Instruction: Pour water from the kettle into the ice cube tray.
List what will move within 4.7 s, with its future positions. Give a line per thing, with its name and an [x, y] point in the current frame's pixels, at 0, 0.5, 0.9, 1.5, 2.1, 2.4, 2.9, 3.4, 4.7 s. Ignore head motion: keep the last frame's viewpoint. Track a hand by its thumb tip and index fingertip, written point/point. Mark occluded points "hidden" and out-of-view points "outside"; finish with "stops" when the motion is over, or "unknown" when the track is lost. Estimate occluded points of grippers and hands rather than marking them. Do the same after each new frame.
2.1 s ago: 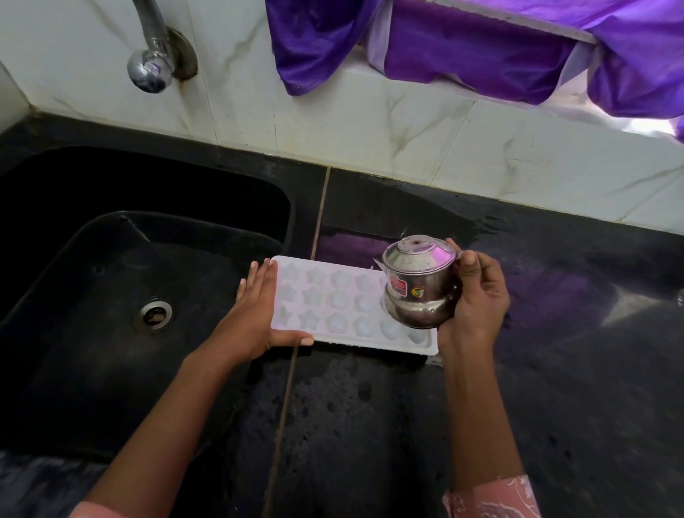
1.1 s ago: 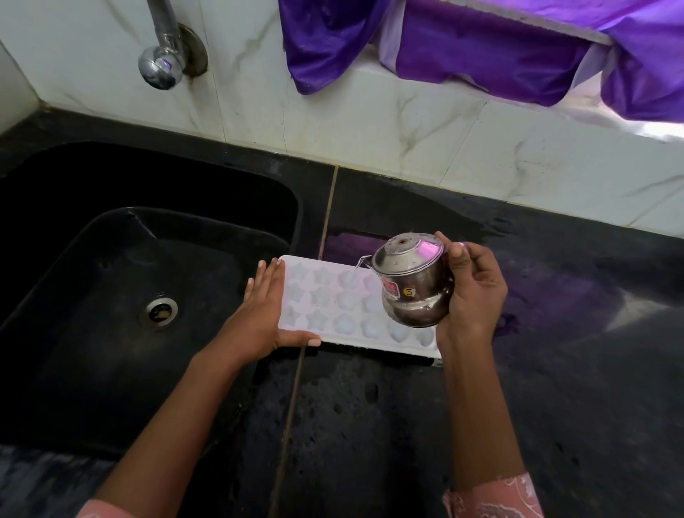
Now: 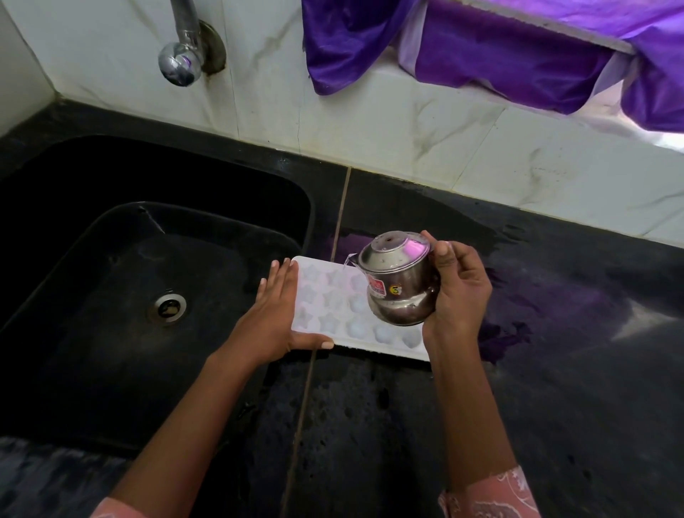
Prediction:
small steel kettle: [399, 278] [400, 278] [391, 273] [370, 268] [370, 269] [390, 267] [481, 309] [518, 339] [495, 330]
right hand: [437, 241]/[436, 245] [433, 239]/[437, 242] [432, 239]/[432, 243] [401, 230]/[405, 232] [407, 229]/[408, 233] [434, 234]/[433, 235] [535, 276]/[530, 284] [573, 310]/[568, 314] [547, 299]/[545, 303]

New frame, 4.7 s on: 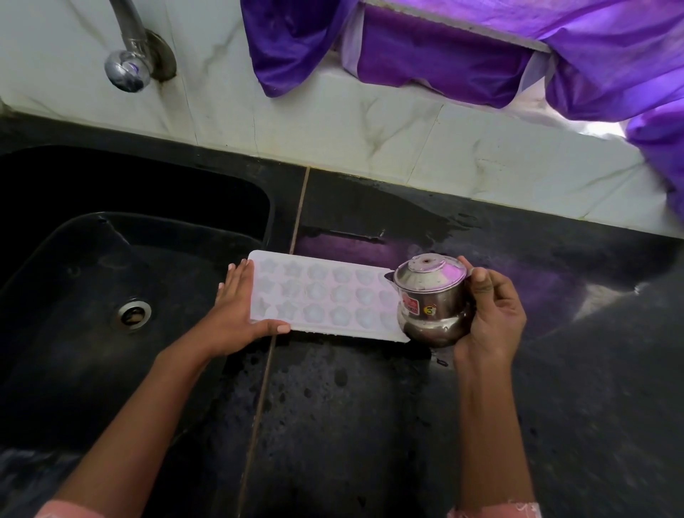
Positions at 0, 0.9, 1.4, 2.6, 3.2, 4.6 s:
small steel kettle: [434, 300] [427, 298] [412, 293] [394, 289] [372, 288] [345, 278]
right hand: [474, 266]/[475, 271] [465, 262]/[462, 266] [454, 257]/[451, 262] [434, 254]/[432, 257] [402, 247]/[407, 252] [373, 236]/[377, 239]

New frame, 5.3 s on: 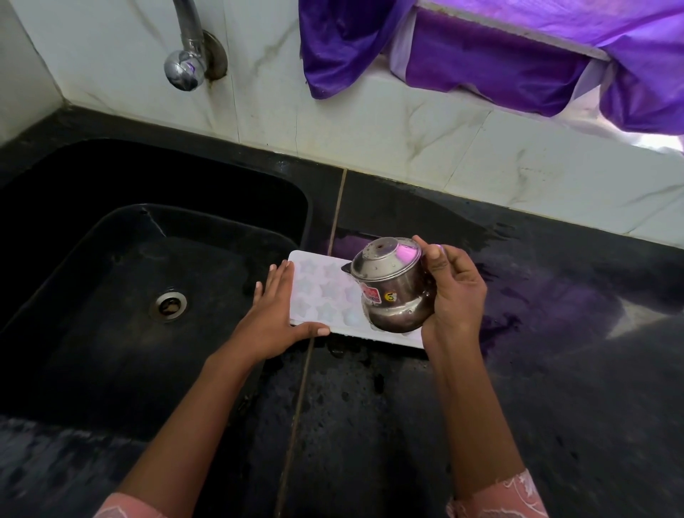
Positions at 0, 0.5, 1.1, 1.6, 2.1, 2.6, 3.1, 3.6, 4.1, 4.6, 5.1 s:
small steel kettle: [392, 284] [377, 274] [365, 272] [367, 271] [424, 288] [494, 325] [501, 342] [503, 345] [494, 338] [484, 336] [484, 334]
right hand: [428, 243]/[427, 246] [411, 233]/[410, 237] [390, 231]/[392, 232] [401, 231]/[401, 234] [470, 254]/[466, 257] [547, 296]/[541, 298] [549, 312]/[543, 309] [552, 316]/[545, 312] [542, 309]/[536, 308] [527, 307]/[523, 303] [530, 303]/[523, 299]

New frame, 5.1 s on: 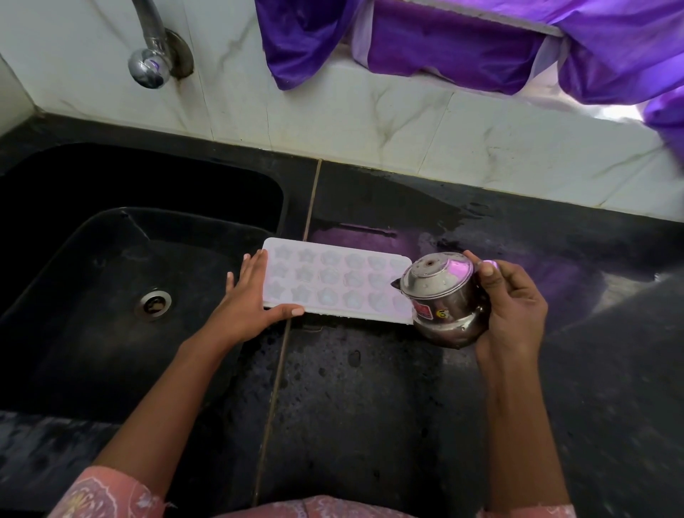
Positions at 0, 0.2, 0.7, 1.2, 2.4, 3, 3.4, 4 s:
small steel kettle: [445, 298] [442, 295] [422, 291] [420, 288] [393, 282] [390, 281] [379, 275] [356, 273]
right hand: [482, 263]/[480, 263] [481, 260]/[480, 263] [458, 251]/[456, 254] [453, 251]/[453, 250] [424, 243]/[426, 242] [420, 239]/[424, 241] [414, 232]/[413, 236] [382, 232]/[383, 233]

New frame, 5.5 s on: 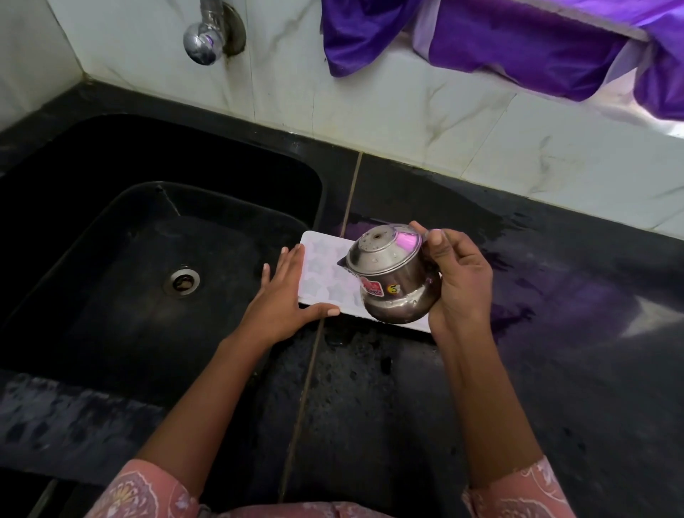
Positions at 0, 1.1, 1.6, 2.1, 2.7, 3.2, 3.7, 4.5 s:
small steel kettle: [392, 273] [378, 266] [381, 270] [388, 263] [397, 208] [392, 198] stops
left hand: [340, 306]/[303, 240] [339, 305]/[302, 241] [339, 304]/[303, 239] [376, 275]/[364, 227] [387, 229]/[378, 183] [384, 217]/[376, 177] [385, 216]/[377, 177] [378, 294]/[329, 221]
right hand: [429, 233]/[427, 233] [401, 227]/[404, 226] [421, 234]/[419, 234] [438, 239]/[430, 240] [437, 202]/[433, 195] [423, 197]/[424, 189] [426, 196]/[425, 189] [394, 284]/[435, 238]

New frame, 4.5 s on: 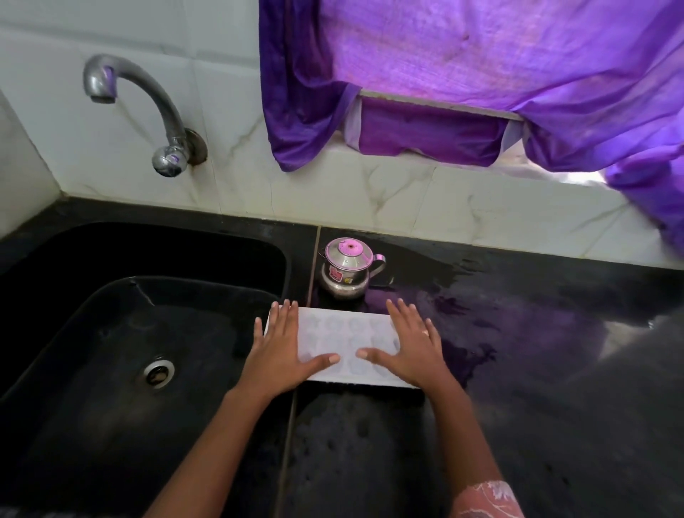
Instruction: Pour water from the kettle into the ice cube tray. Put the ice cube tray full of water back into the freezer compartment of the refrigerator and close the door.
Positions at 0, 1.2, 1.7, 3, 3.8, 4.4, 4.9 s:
white ice cube tray: [347, 347] [342, 345] [339, 347] [179, 447] outside outside hidden
left hand: [339, 357]/[292, 294] [322, 384]/[269, 311] [315, 385]/[260, 311] outside/[25, 446] outside unknown
right hand: [358, 345]/[390, 295] [363, 389]/[409, 316] [364, 393]/[408, 316] outside/[261, 373] outside/[107, 498] outside unknown

